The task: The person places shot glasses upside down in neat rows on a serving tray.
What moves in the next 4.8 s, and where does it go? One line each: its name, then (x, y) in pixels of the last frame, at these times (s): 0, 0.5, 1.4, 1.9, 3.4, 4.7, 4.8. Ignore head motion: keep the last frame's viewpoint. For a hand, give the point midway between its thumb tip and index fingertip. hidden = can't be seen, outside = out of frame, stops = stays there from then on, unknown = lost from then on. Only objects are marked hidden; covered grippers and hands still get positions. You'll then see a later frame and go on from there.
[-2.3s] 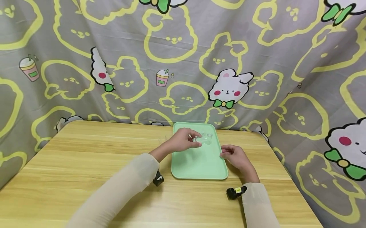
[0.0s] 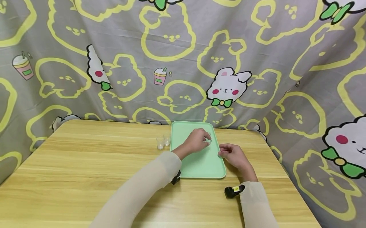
left hand: (211, 143) (210, 141) (209, 137) (195, 129) (159, 138) (162, 147) (162, 147)

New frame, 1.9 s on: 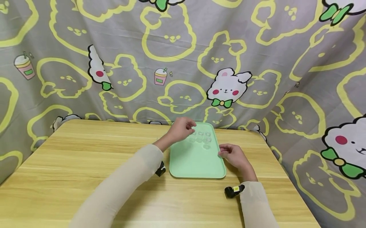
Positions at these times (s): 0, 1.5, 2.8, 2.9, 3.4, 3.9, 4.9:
clear shot glass: (160, 143) (160, 143) (160, 143) (160, 143) (159, 136) (160, 122) (174, 118)
left hand: (196, 129) (159, 138) (162, 147) (162, 147) (160, 141) (161, 126) (174, 120)

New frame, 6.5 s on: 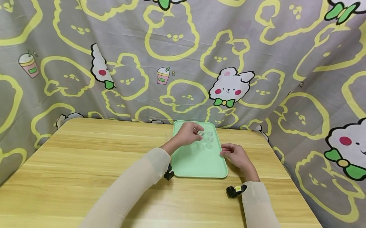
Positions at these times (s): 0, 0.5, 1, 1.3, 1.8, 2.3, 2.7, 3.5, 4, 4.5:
clear shot glass: (201, 136) (202, 140) stops
left hand: (204, 135) (205, 139) (205, 140) (205, 140) (205, 140) (205, 140) (205, 140) (203, 137) (188, 131) (175, 133)

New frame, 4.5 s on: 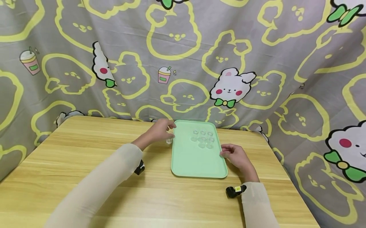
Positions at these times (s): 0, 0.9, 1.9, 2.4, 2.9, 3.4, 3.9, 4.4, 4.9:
clear shot glass: (169, 139) (169, 137) (169, 132) (173, 127) (179, 128) (187, 129) (189, 134) (192, 138) (194, 141)
left hand: (176, 132) (172, 139) (170, 135) (174, 132) (182, 131) (189, 132) (192, 136) (195, 137) (197, 141)

